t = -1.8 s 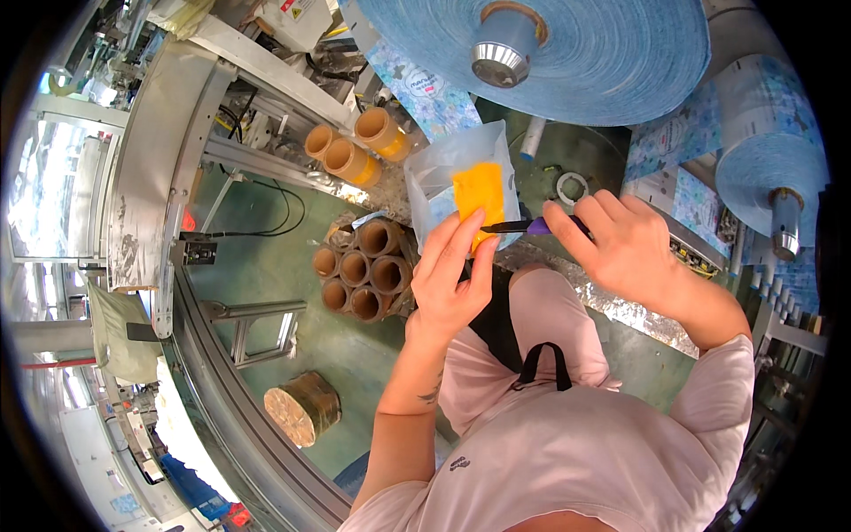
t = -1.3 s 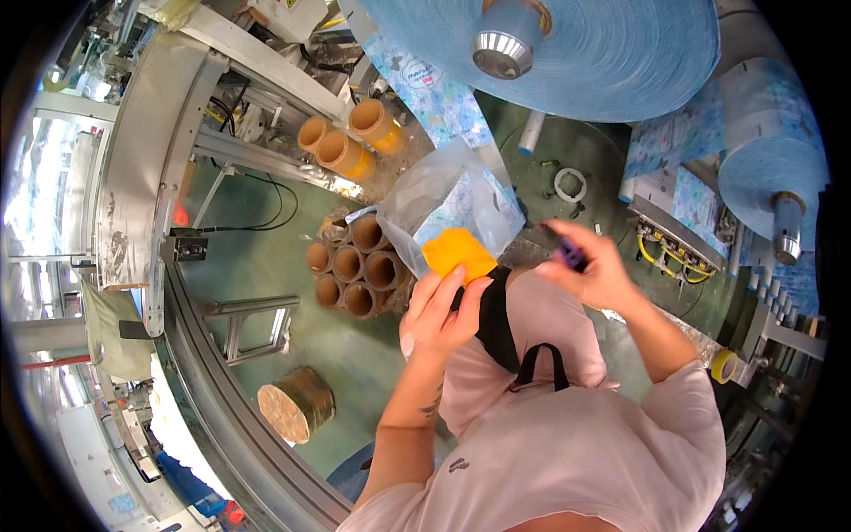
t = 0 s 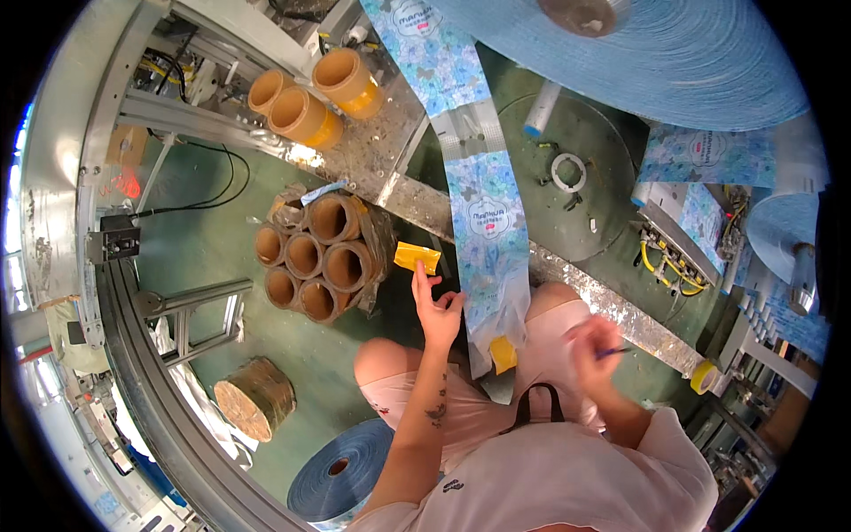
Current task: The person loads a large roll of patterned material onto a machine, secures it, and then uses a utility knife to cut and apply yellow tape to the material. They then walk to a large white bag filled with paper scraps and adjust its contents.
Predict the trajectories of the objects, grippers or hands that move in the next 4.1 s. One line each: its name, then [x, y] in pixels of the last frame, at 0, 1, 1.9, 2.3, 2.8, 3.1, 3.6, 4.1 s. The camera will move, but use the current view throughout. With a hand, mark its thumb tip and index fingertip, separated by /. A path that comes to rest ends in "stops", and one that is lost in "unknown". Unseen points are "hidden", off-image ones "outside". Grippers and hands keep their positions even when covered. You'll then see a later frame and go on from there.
purple utility knife: [609, 352] [524, 247] [638, 122] outside hidden [528, 209] [537, 228] [503, 244]
piece of yellow tape: [416, 258] [470, 212] [477, 209] [476, 214] [469, 240] [467, 228] [464, 190] [456, 192]
large blue film roll: [618, 40] [618, 40] [618, 40] outside [599, 6] [635, 61] stops
long strip of blue patterned film: [468, 137] [500, 129] [437, 84] [443, 95] [442, 126] [453, 120] [497, 136] [486, 131]
short piece of blue patterned film: [492, 279] [483, 303] [500, 288] [501, 286] [499, 290] [507, 288] [480, 300] [481, 301]
left hand: [463, 296]/[423, 260] [481, 255]/[473, 224] [496, 248]/[479, 221] [497, 253]/[478, 226] [492, 271]/[474, 250] [492, 263]/[470, 239] [481, 241]/[468, 203] [474, 244]/[465, 204]
right hand: [576, 334]/[582, 317] [514, 266]/[521, 264] [669, 144]/[679, 109] unknown

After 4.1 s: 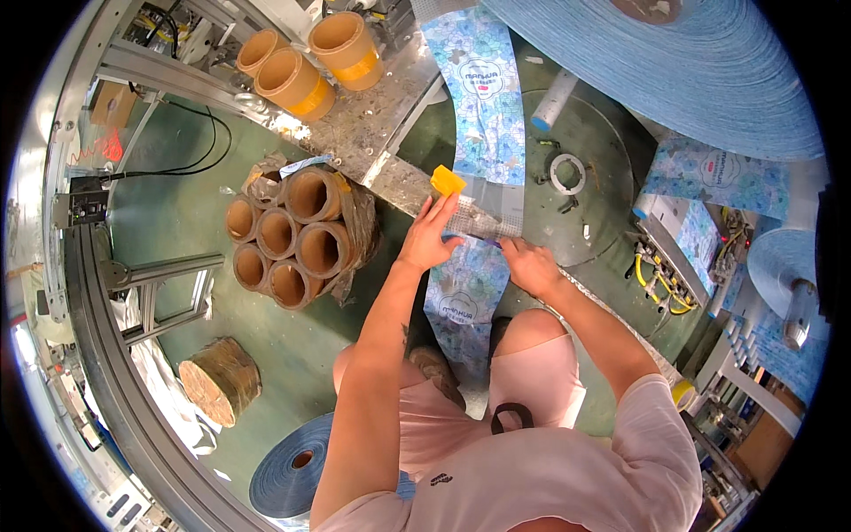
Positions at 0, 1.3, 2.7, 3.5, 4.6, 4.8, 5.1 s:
purple utility knife: [492, 242] [493, 239] [526, 180] [497, 208] [507, 205] [504, 201] [521, 202]
piece of yellow tape: [447, 181] [446, 184] [488, 179] [477, 227] [480, 228] [483, 227] [476, 226]
left hand: [460, 239]/[455, 195] [456, 239]/[453, 198] [458, 244]/[469, 219] [449, 240]/[456, 218] [470, 233]/[467, 222] [469, 234]/[468, 220] [460, 238]/[447, 217]
right hand: [511, 258]/[505, 243] [522, 259]/[510, 237] [509, 186]/[510, 188] [489, 224]/[503, 227] [492, 227]/[523, 215] [491, 222]/[522, 212] [499, 223]/[524, 220]

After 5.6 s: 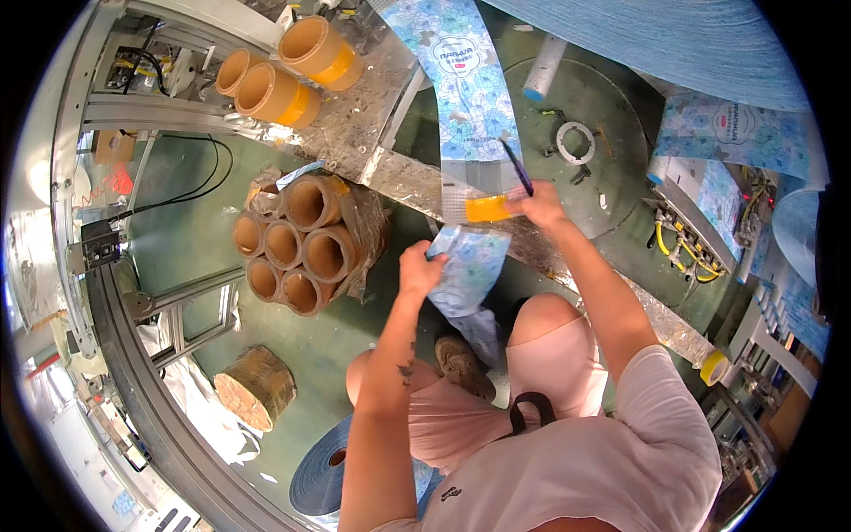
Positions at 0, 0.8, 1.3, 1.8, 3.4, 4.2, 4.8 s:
purple utility knife: [520, 172] [529, 195] [578, 190] [554, 207] [512, 213] [506, 207] [507, 204]
piece of yellow tape: [488, 209] [488, 239] [526, 206] [513, 244] [498, 232] [491, 232] [491, 233]
long strip of blue patterned film: [472, 101] [466, 119] [505, 101] [488, 122] [471, 117] stops
short piece of blue patterned film: [468, 277] [419, 298] [403, 316] [439, 302] [494, 293] stops
left hand: [442, 258]/[434, 253] [410, 271]/[403, 262] [385, 292]/[379, 282] [452, 236]/[449, 239] [476, 245]/[486, 230] [483, 240]/[450, 234] [468, 245]/[453, 237]
right hand: [506, 205]/[510, 196] [512, 228]/[514, 221] [549, 209]/[555, 205] [538, 235]/[541, 229] [510, 238]/[526, 227] [504, 234]/[518, 225] [504, 224]/[520, 222]

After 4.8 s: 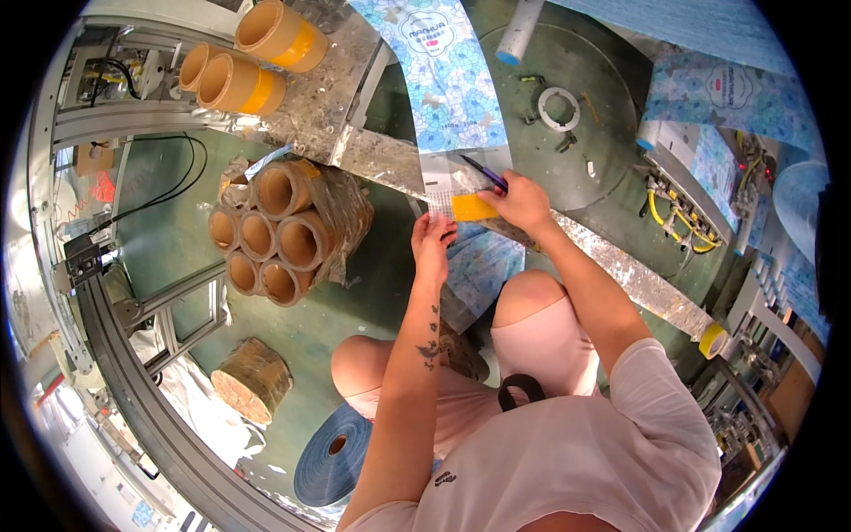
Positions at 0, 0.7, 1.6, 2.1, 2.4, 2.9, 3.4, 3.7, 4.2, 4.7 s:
purple utility knife: [489, 176] [510, 169] [702, 332] [709, 340] [727, 338] [693, 291] [590, 279] [586, 246] [633, 201] [602, 213]
yellow tape roll: [714, 339] [714, 339] [714, 339] [714, 340] [727, 337] [675, 248] [586, 251] [563, 273] [607, 229] [583, 234]
left hand: [450, 220]/[435, 212] [430, 223]/[420, 212] [406, 206]/[389, 202] [394, 210]/[389, 209] [383, 204]/[383, 201] [596, 242]/[604, 217] [553, 255]/[547, 239] [513, 243]/[509, 243] [397, 235]/[395, 232] [431, 223]/[425, 224]
right hand: [487, 196]/[505, 194] [496, 192]/[513, 189] [696, 339]/[705, 336] [701, 341]/[713, 345] [719, 340]/[725, 343] [666, 287]/[672, 271] [580, 284]/[588, 255] [573, 281]/[563, 251] [613, 226]/[617, 220] [583, 224]/[603, 232]

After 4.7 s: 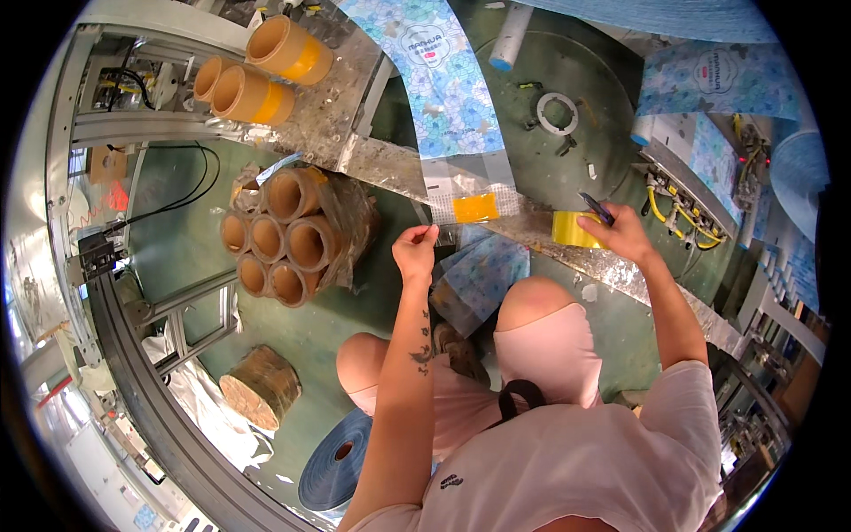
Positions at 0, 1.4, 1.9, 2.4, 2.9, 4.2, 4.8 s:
purple utility knife: [600, 210] [590, 204] [582, 205] [573, 208] [571, 206] hidden hidden
left hand: [435, 227]/[430, 228] [436, 222]/[434, 226] [433, 224]/[432, 225] [433, 224]/[426, 231] [515, 234]/[513, 208] [570, 237]/[575, 200] [571, 236]/[577, 202]
right hand: [582, 221]/[602, 229] [575, 217]/[594, 217] [570, 217]/[586, 212] [565, 218]/[583, 216] [563, 218]/[582, 215] [539, 282]/[539, 252] [530, 272]/[531, 244]

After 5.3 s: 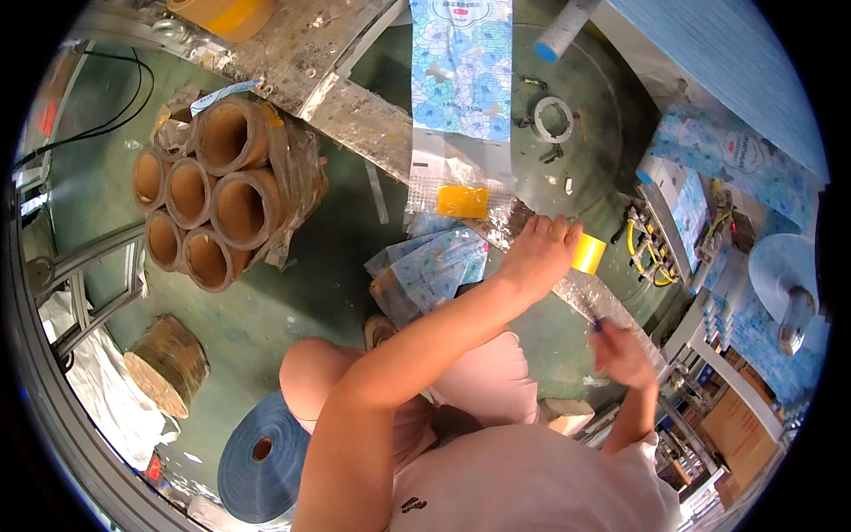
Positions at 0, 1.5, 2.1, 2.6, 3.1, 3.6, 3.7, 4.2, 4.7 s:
purple utility knife: [596, 321] [593, 247] [558, 237] [595, 266] [561, 194] [587, 200] [590, 203] [583, 211] [588, 243]
piece of yellow tape: [463, 201] [463, 201] [463, 201] [463, 201] [463, 201] [463, 201] [463, 201] [468, 200] [541, 164]
long strip of blue patterned film: [460, 82] [460, 82] [460, 82] [460, 82] [460, 82] [460, 82] [460, 82] [480, 52] [500, 19]
yellow tape roll: [584, 253] [551, 243] [495, 189] [296, 37] [303, 34] stops
left hand: [554, 254]/[573, 223] [509, 216]/[469, 192] [497, 234]/[480, 194] [309, 56]/[302, 46] [406, 170]/[394, 178] [399, 183]/[390, 182] [389, 182]/[379, 180] [429, 188]/[413, 187] [466, 162]/[467, 157]
right hand: [596, 331]/[599, 337] [566, 271]/[574, 246] [530, 248]/[547, 210] [578, 265]/[577, 260] [542, 201]/[537, 201] [568, 205]/[563, 206] [572, 207]/[567, 208] [565, 211]/[558, 213] [573, 237]/[563, 233]

